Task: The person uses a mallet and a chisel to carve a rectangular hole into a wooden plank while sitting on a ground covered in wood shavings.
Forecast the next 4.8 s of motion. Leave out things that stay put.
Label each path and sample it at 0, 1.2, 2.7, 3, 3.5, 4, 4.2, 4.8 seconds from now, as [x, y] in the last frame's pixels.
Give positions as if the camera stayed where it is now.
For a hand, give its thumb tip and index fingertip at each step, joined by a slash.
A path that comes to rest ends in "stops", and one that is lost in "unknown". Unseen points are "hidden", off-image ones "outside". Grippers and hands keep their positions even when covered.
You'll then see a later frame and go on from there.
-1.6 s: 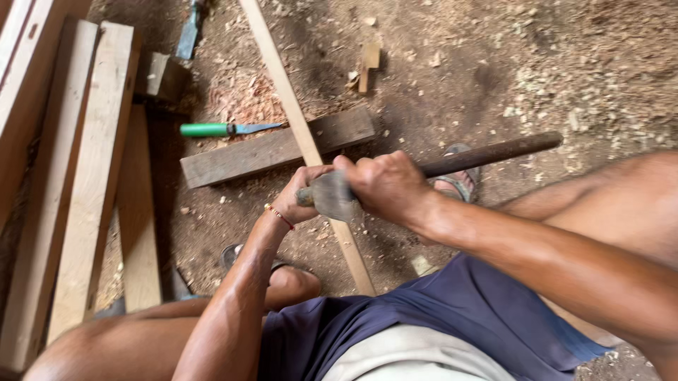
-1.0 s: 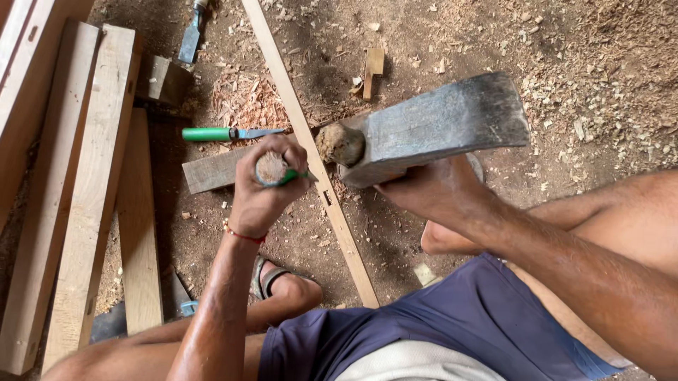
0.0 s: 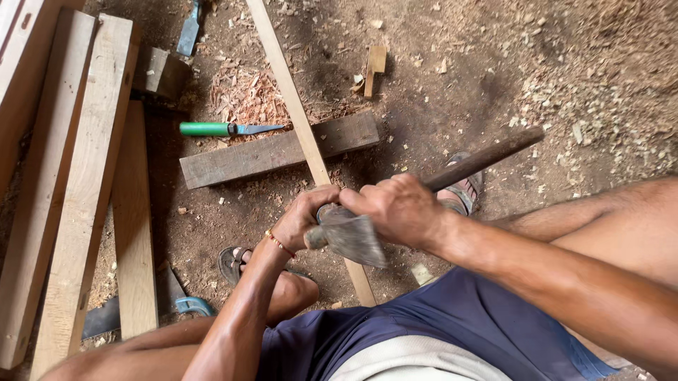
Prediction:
steel adze with wooden handle: [353, 235] [440, 129] [368, 205] [369, 211] [331, 199] [345, 223] [323, 209] [331, 199]
chisel with green-rimmed wooden butt: hidden [283, 193] hidden hidden hidden [315, 201] hidden hidden
left hand: [347, 233]/[344, 210] [313, 206]/[303, 195] [337, 230]/[335, 207] [336, 226]/[335, 204] [343, 215]/[343, 192] [337, 223]/[338, 198] stops
right hand: [353, 211]/[354, 199] [378, 182]/[387, 145] [350, 202]/[351, 188] [343, 212]/[356, 192] [328, 189]/[339, 190] [328, 217]/[345, 200] [332, 196]/[332, 184] [346, 186]/[345, 178]

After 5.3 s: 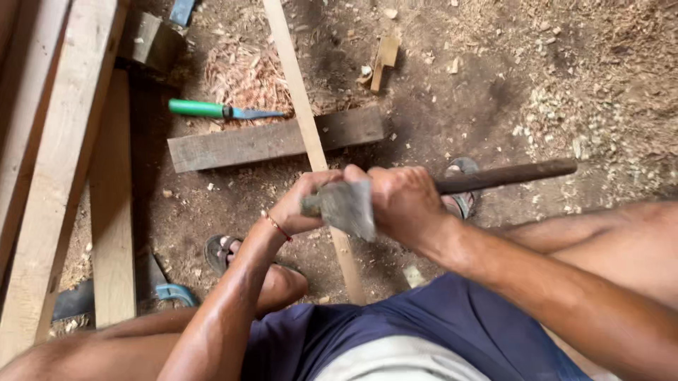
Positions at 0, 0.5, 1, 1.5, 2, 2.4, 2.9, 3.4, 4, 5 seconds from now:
steel adze with wooden handle: [347, 206] [384, 183] [451, 161] [455, 131] [456, 132] [456, 129] [455, 128] [452, 132] [444, 134] [440, 140]
chisel with green-rimmed wooden butt: hidden hidden [297, 168] [295, 183] [305, 189] [309, 189] [312, 192] [306, 209] [306, 212] [312, 207]
left hand: [342, 214]/[346, 192] [344, 208]/[353, 186] [336, 178]/[319, 155] [322, 194]/[307, 173] [328, 204]/[323, 187] [331, 205]/[325, 191] [335, 205]/[329, 193] [330, 216]/[323, 206] [327, 218]/[322, 209] [334, 213]/[329, 203]
right hand: [346, 195]/[356, 177] [380, 195]/[363, 193] [367, 175]/[382, 153] [377, 147]/[381, 141] [380, 144]/[392, 151] [379, 142]/[391, 148] [376, 142]/[389, 149] [370, 142]/[384, 146] [366, 150]/[380, 150] [365, 163]/[382, 160]

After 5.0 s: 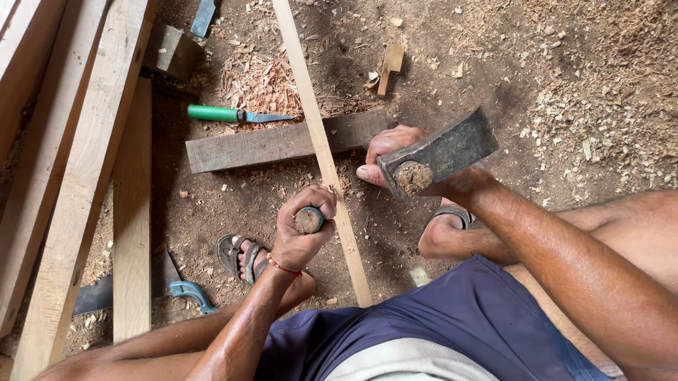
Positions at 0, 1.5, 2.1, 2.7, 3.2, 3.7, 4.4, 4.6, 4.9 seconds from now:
steel adze with wooden handle: [436, 156] [352, 212] [330, 203] [337, 192] [351, 178] [610, 76] [519, 70] [508, 84] [436, 169]
chisel with green-rimmed wooden butt: [309, 220] hidden hidden hidden hidden [325, 198] [315, 204] [318, 204] [324, 206]
left hand: [331, 226]/[326, 217] [347, 212]/[339, 201] [346, 203]/[343, 194] [362, 201]/[354, 189] [358, 191]/[356, 184] [351, 199]/[344, 191] [338, 209]/[331, 202] [340, 211]/[333, 203] [345, 214]/[335, 191]
right hand: [361, 178]/[379, 174] [349, 184]/[357, 180] [371, 190]/[367, 183] [370, 174]/[371, 172] [376, 162]/[374, 160] [429, 125]/[457, 56] [402, 151]/[417, 137] [411, 166]/[409, 145] [377, 201]/[359, 164]

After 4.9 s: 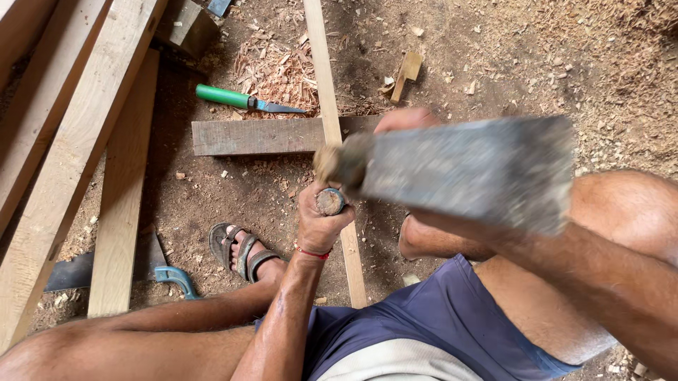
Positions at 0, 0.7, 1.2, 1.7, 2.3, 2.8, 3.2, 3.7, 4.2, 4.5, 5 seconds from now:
steel adze with wooden handle: [461, 169] [354, 193] [330, 215] [359, 178] [642, 42] [622, 51] [600, 54] [556, 72] [504, 90] [462, 133] [350, 222]
chisel with green-rimmed wooden butt: [331, 201] hidden hidden [323, 186] [318, 204] [318, 204] [319, 203] [322, 208] [318, 198] [322, 200] hidden
left hand: [350, 212]/[344, 187] [360, 194]/[353, 181] [360, 188]/[340, 159] [342, 189]/[331, 168] [344, 211]/[338, 203] [343, 212]/[336, 204] [344, 212]/[339, 203] [344, 215]/[341, 209] [341, 210]/[337, 201] [343, 210]/[339, 203] [352, 205]/[345, 193]
right hand: [397, 195]/[388, 155] [365, 184]/[358, 170] [358, 197]/[342, 184] [368, 168]/[380, 152] [480, 82]/[509, 46] [462, 90]/[485, 93] [452, 104]/[472, 102] [428, 126]/[447, 101] [411, 148]/[422, 112] [394, 168]/[394, 135] [351, 201]/[355, 180]

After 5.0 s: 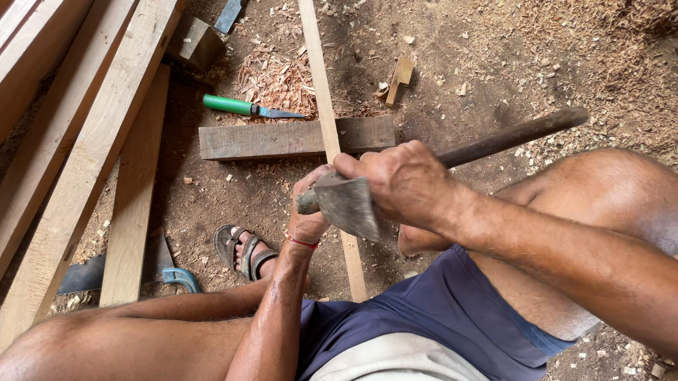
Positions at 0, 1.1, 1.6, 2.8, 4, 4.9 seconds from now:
steel adze with wooden handle: [347, 205] [360, 187] [357, 186] [337, 205] [384, 210] [447, 125]
chisel with green-rimmed wooden butt: hidden hidden hidden [318, 181] [334, 179] [327, 191]
left hand: [351, 197]/[345, 185] [344, 195]/[341, 170] [344, 196]/[341, 180] [350, 188]/[341, 182] [348, 180]/[341, 171] [344, 202]/[342, 189]
right hand: [349, 187]/[352, 166] [364, 194]/[356, 160] [364, 195]/[359, 161] [352, 189]/[334, 159] [365, 198]/[365, 171] [382, 162]/[380, 130]

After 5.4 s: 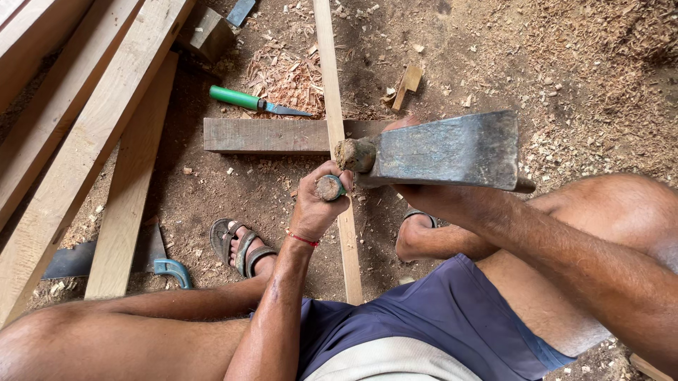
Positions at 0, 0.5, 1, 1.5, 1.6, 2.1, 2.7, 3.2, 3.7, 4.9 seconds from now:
steel adze with wooden handle: [440, 151] [358, 193] [352, 194] [371, 221] [344, 196] [352, 187] [444, 163] [432, 175] [369, 186] [349, 182]
chisel with green-rimmed wooden butt: [329, 187] [330, 186] [330, 184] [331, 183] [320, 176] [314, 174] [304, 172] [335, 185] hidden hidden
left hand: [351, 198]/[349, 187] [361, 187]/[356, 176] [355, 184]/[352, 175] [356, 192]/[346, 179] [342, 182]/[341, 177] [356, 179]/[355, 172] [331, 176]/[321, 164] [358, 198]/[356, 179] [360, 184]/[358, 173] [362, 182]/[363, 175]
right hand: [391, 185]/[382, 147] [370, 180]/[366, 162] [372, 172]/[365, 161] [360, 186]/[348, 152] [385, 196]/[356, 158] [376, 174]/[363, 158] [395, 169]/[389, 157] [402, 199]/[391, 162] [394, 209]/[378, 163] [374, 164]/[363, 151]

